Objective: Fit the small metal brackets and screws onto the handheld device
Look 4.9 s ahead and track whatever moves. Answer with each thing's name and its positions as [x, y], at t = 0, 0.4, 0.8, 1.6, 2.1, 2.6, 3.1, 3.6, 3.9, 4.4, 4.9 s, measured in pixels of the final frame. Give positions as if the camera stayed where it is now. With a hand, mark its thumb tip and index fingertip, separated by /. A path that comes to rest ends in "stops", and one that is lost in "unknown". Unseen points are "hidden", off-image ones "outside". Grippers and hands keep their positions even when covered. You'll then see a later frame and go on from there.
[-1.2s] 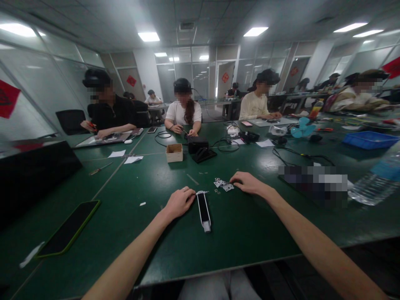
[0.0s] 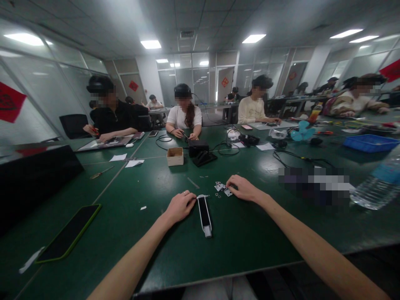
larger silver metal bracket: [227, 193] [237, 179] [239, 183] stops
right hand: [230, 188]/[227, 188] [242, 176]/[240, 178] [231, 185]/[230, 184] [221, 191]/[221, 192] [212, 197]/[208, 196] [210, 197]/[209, 197] [211, 199]/[208, 197] [211, 199]/[208, 197] [210, 199]/[207, 198] [209, 200]/[206, 199] [222, 193]/[219, 194]

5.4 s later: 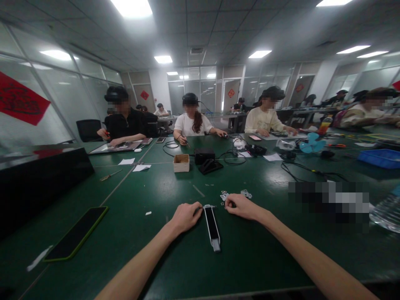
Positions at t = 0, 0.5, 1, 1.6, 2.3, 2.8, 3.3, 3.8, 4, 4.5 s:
right hand: [227, 208]/[227, 209] [228, 206]/[227, 207] [227, 207]/[228, 209] [225, 206]/[225, 208] [227, 205]/[227, 208] [227, 205]/[225, 208] [227, 207]/[225, 210] [225, 202]/[222, 205] [222, 204]/[218, 206] [218, 208]/[215, 207]

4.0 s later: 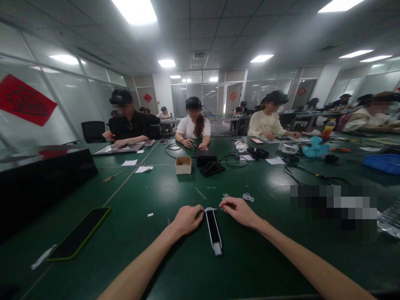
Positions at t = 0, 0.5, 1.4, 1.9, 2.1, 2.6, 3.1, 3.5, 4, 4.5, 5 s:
right hand: [224, 206]/[220, 208] [220, 211]/[217, 210] [216, 212]/[213, 210] [216, 212]/[213, 210] [216, 212]/[213, 210] [216, 211]/[214, 211] [216, 212]/[215, 211] [216, 212]/[215, 210] [237, 194]/[232, 192] [241, 200]/[240, 201] [239, 199]/[238, 200]

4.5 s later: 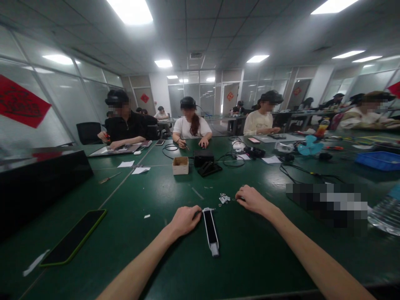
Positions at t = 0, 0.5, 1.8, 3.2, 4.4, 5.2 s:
smaller silver metal bracket: [224, 198] [224, 198] hidden [224, 199] [236, 188] [242, 194]
right hand: [238, 200]/[237, 201] [235, 198]/[234, 200] [218, 207]/[218, 210] [231, 200]/[227, 197] [240, 188]/[238, 190] [246, 197]/[246, 199]

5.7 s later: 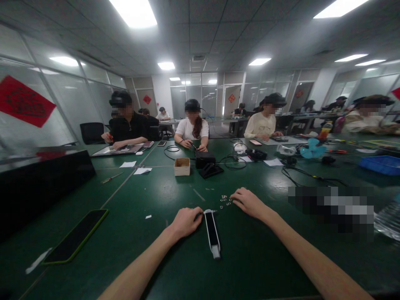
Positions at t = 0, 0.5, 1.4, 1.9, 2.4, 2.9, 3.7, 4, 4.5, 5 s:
right hand: [235, 201]/[231, 200] [230, 203]/[230, 205] [226, 204]/[222, 205] [225, 203]/[224, 205] [220, 210]/[218, 212] [219, 211]/[218, 212] [218, 213]/[215, 212] [217, 214]/[214, 212] [234, 199]/[230, 198] [232, 200]/[232, 203]

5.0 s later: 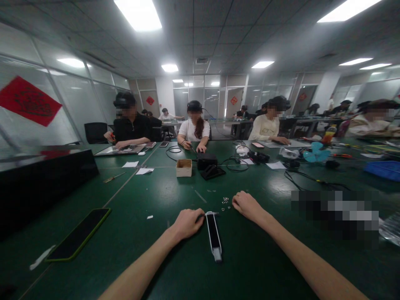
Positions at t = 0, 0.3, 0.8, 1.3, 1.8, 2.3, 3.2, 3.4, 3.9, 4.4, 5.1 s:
left hand: [203, 218]/[204, 217] [203, 217]/[204, 217] [203, 217]/[204, 217] [202, 218]/[204, 217] [203, 217]/[204, 216] [203, 218]/[204, 217] [203, 218]/[204, 217] [203, 218]/[204, 215] [211, 221]/[210, 217] [210, 218]/[211, 217] [199, 217]/[202, 215]
right hand: [233, 202]/[233, 205] [233, 202]/[234, 205] [226, 208]/[226, 209] [220, 212]/[218, 213] [220, 213]/[217, 213] [227, 202]/[223, 200] [230, 198]/[229, 200] [227, 199]/[225, 202] [212, 214]/[211, 217] [212, 215]/[213, 219] [220, 212]/[219, 214]

